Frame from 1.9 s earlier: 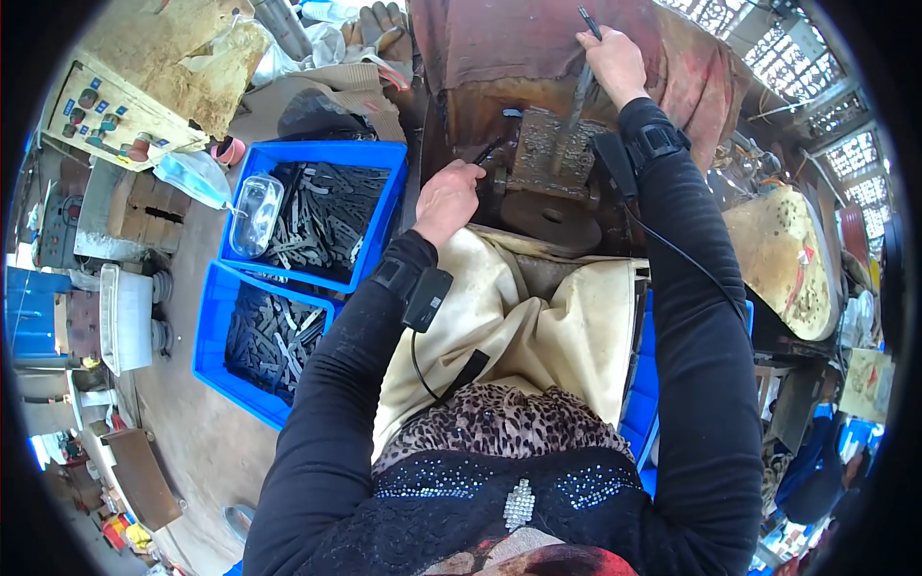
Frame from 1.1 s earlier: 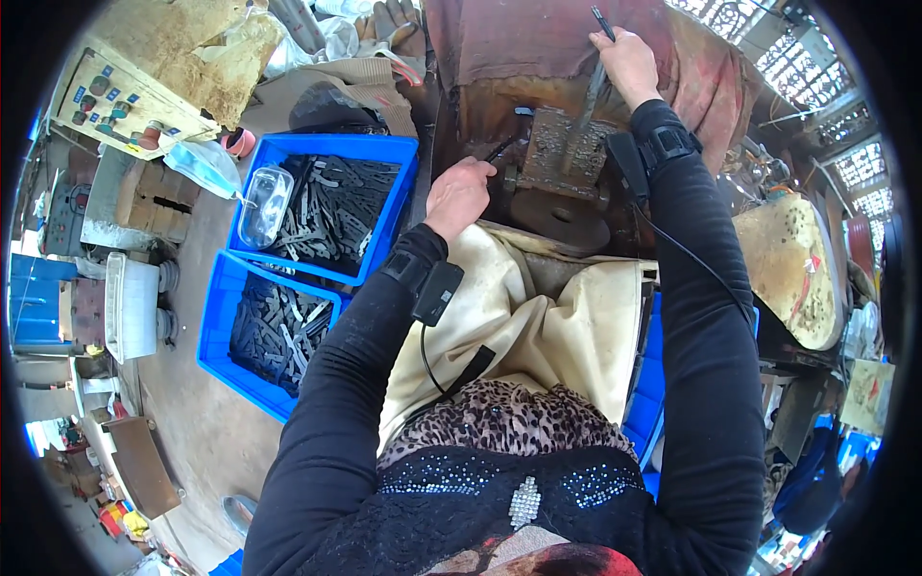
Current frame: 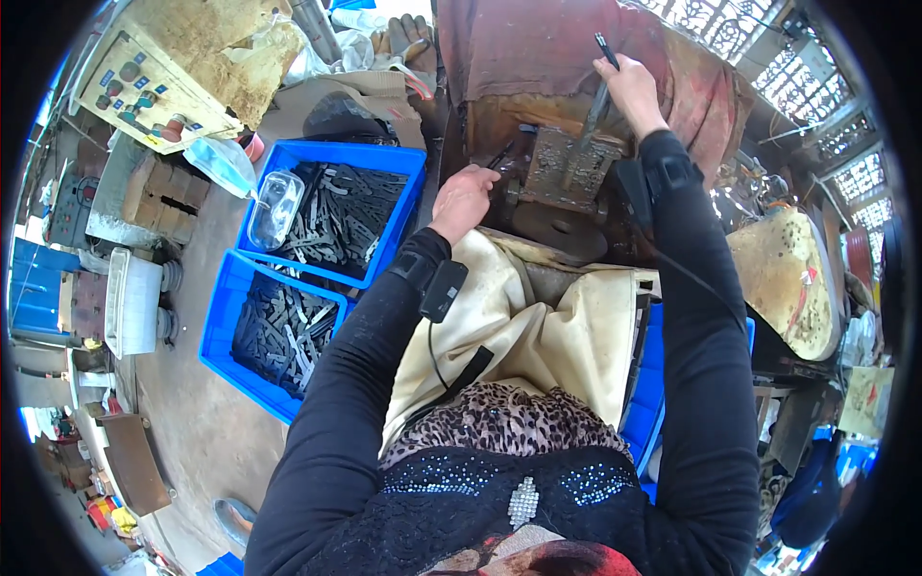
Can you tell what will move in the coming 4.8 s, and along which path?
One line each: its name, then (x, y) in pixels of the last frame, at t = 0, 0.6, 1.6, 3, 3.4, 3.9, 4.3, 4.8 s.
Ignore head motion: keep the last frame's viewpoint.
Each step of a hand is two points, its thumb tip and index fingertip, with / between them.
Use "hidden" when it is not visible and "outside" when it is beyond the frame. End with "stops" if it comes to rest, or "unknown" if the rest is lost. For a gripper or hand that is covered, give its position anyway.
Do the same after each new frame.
hinged metal clamp plate with lever handle: (572, 166) (576, 215) (565, 233) (570, 220) (573, 218) (572, 172) (568, 165) (564, 166)
bunch of dark metal strips: (606, 50) (578, 302) (595, 209) (563, 321) (569, 316) (621, 83) (609, 52) (622, 95)
flat dark metal strip: (498, 158) (526, 182) (551, 187) (555, 195) (568, 197) hidden hidden hidden
left hand: (481, 190)/(496, 180) (509, 184)/(512, 183) (540, 208)/(528, 211) (517, 191)/(541, 190) (516, 192)/(535, 177) (511, 195)/(514, 179) (510, 199)/(511, 189) (512, 200)/(512, 193)
right hand: (598, 61)/(607, 66) (573, 303)/(578, 292) (587, 203)/(584, 189) (563, 330)/(563, 307) (572, 318)/(570, 293) (601, 96)/(607, 94) (586, 61)/(591, 65) (604, 99)/(599, 94)

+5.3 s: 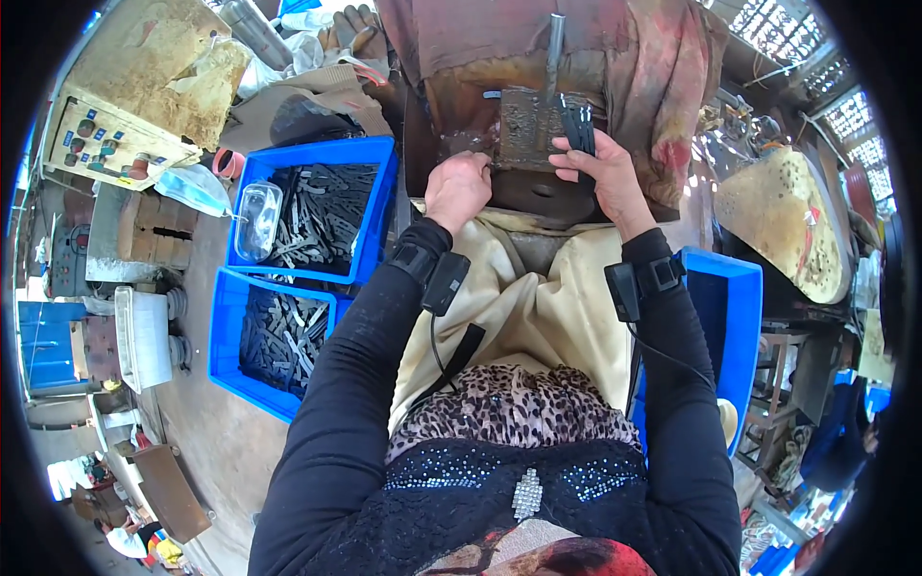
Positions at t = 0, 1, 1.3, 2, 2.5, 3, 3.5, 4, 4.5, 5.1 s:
bunch of dark metal strips: (579, 132) (596, 157) (599, 165) (583, 161) (583, 158) (578, 158) (573, 159) (575, 168) (591, 157) (584, 156)
flat dark metal strip: hidden hidden hidden (262, 275) (476, 140) (482, 137) (484, 135) (483, 135) (460, 112) (285, 203)
left hand: (487, 170)/(487, 164) (270, 297)/(270, 289) (299, 308)/(297, 310) (275, 283)/(272, 275) (466, 150)/(474, 131) (466, 157)/(479, 147) (468, 156)/(480, 147) (470, 155)/(481, 147) (458, 151)/(468, 130) (300, 239)/(295, 224)
right hand: (572, 150)/(566, 134) (592, 175)/(588, 170) (587, 177)/(583, 170) (578, 177)/(577, 168) (572, 177)/(571, 168) (577, 179)/(568, 165) (573, 179)/(567, 162) (574, 189)/(571, 176) (582, 176)/(584, 178) (578, 171)/(579, 174)

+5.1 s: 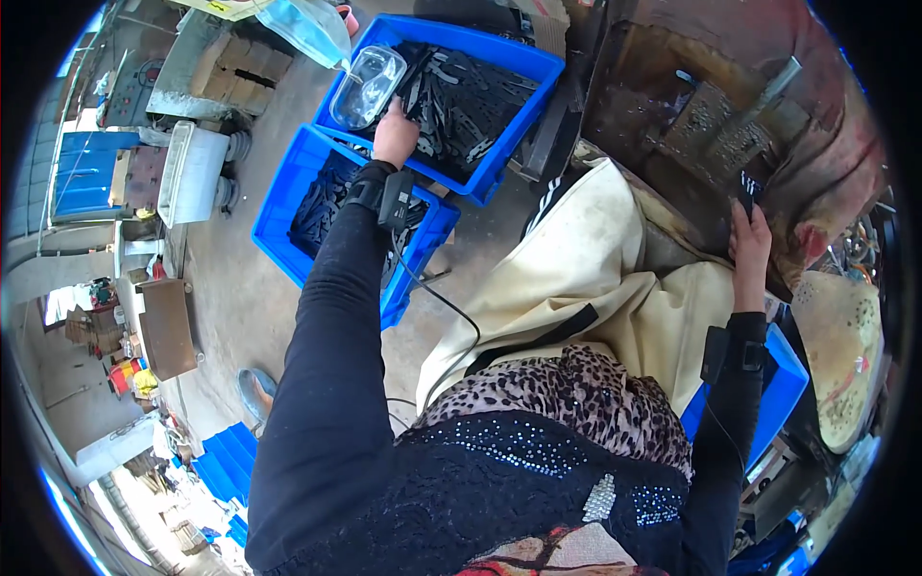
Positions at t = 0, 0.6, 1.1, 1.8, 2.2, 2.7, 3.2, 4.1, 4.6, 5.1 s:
bunch of dark metal strips: (748, 194) (745, 195) (744, 193) (739, 162) (771, 192) (803, 157) (786, 46) stops
flat dark metal strip: (409, 79) (411, 74) (413, 70) (591, 57) (703, 154) (691, 143) (668, 119) (672, 122) (659, 114) (655, 113)
slotted gray metal strip: hidden hidden (413, 118) (657, 124) hidden hidden hidden hidden hidden hidden
left hand: (412, 123)/(412, 105) (422, 129)/(430, 122) (414, 117)/(406, 117) (596, 89)/(599, 100) (688, 172)/(676, 182) (675, 164)/(660, 156) (657, 131)/(643, 129) (651, 140)/(668, 134) (636, 137)/(654, 128) (633, 139)/(649, 130)
right hand: (737, 204)/(734, 207) (733, 205)/(731, 210) (732, 201)/(730, 209) (731, 175)/(721, 168) (752, 198)/(747, 187) (785, 151)/(779, 146) (779, 49)/(784, 57) stops

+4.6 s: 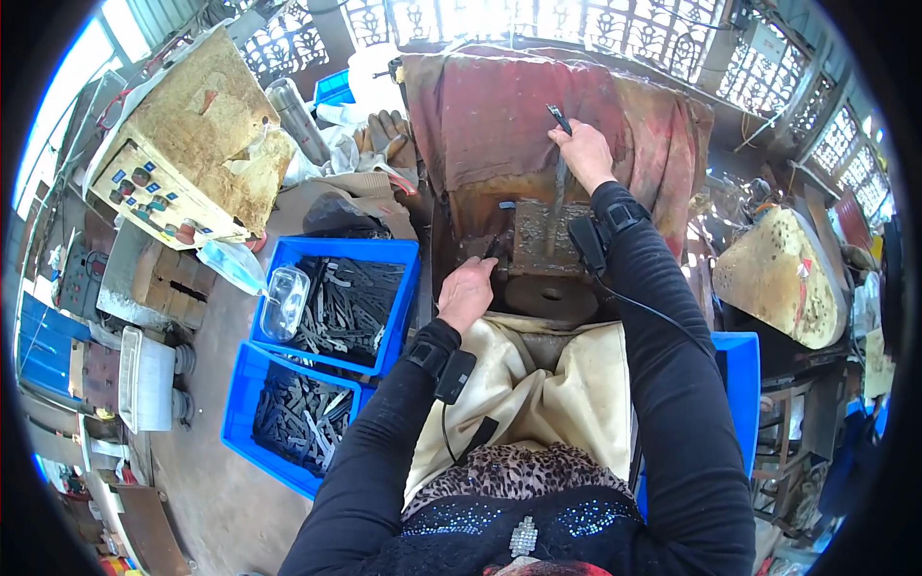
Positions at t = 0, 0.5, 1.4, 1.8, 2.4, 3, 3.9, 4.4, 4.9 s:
hinged metal clamp plate with lever handle: (550, 238) (550, 239) (562, 289) (562, 293) (568, 303) stops
bunch of dark metal strips: (559, 120) (560, 120) (572, 367) (570, 363) (606, 309) (592, 287) (593, 282) (596, 279) (610, 278)
flat dark metal strip: hidden hidden (550, 272) (550, 272) (520, 240) hidden hidden hidden hidden
flat dark metal strip: (493, 249) (490, 250) (518, 260) hidden hidden hidden hidden hidden hidden
left hand: (483, 277)/(494, 262) (481, 279)/(491, 265) (499, 262)/(501, 258) (500, 269)/(501, 270) (502, 272)/(497, 283) (558, 313)/(548, 314) (540, 315)/(549, 285) (535, 309)/(542, 302) (508, 282)/(520, 265)
right hand: (553, 132)/(562, 136) (552, 131)/(563, 134) (565, 372)/(571, 359) (560, 379)/(561, 370) (601, 316)/(591, 297) (581, 285)/(581, 273) (585, 285)/(584, 286) (585, 278)/(583, 282) (593, 276)/(592, 279)

